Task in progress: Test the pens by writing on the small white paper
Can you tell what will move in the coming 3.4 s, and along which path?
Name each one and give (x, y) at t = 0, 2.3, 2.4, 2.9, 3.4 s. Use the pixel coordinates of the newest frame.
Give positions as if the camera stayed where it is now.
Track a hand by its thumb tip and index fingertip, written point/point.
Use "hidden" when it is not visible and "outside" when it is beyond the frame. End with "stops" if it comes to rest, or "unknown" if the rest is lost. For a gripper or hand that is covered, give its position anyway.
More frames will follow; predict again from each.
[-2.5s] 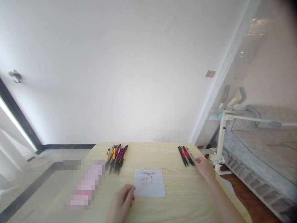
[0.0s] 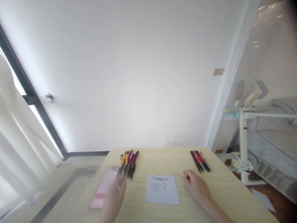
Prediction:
left hand: (128, 181)/(127, 180) (126, 160)/(124, 165) (127, 159)/(125, 163) (130, 160)/(126, 164) (131, 160)/(128, 165)

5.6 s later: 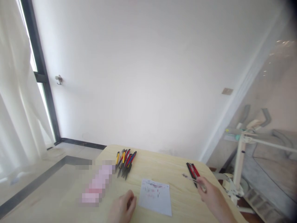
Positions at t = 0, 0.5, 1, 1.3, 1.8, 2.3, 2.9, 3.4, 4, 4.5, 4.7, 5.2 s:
clear white pen with dark grip: (193, 180) (151, 198) (153, 201) (153, 201) (185, 198) (178, 184) (172, 186) (172, 185) (180, 186) (180, 194) (177, 195) (166, 205)
right hand: (199, 186)/(196, 183) (163, 202)/(156, 196) (165, 204)/(159, 193) (165, 204)/(159, 195) (173, 185)/(175, 192) (165, 180)/(169, 184) (164, 185)/(167, 189) (164, 184)/(167, 189) (170, 179)/(168, 181) (175, 180)/(170, 180) (173, 181)/(169, 186) (162, 186)/(165, 196)

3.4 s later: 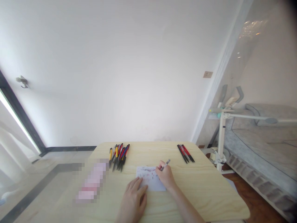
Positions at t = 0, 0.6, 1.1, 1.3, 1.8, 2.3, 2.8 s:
clear white pen with dark grip: (164, 167) (171, 165) (171, 171) (169, 174) (160, 183) (159, 186) (159, 186)
left hand: (143, 195)/(149, 188) (143, 195)/(148, 187) (142, 193)/(146, 183) (145, 193)/(148, 185) (157, 195)/(158, 202) (157, 197)/(157, 206) (157, 197)/(157, 207)
right hand: (157, 167)/(160, 171) (161, 161)/(161, 164) (166, 161)/(162, 162) (164, 163)/(162, 167) (155, 169)/(158, 177) (156, 173)/(157, 179) (157, 174)/(157, 180)

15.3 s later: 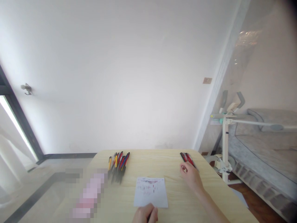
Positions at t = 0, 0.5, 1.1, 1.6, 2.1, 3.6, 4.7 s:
blue pen: (123, 163) (123, 163) (123, 163) (123, 163) (123, 163) (126, 160) (133, 162)
right hand: (182, 167)/(180, 168) (180, 176)/(179, 179) (179, 177)/(179, 181) stops

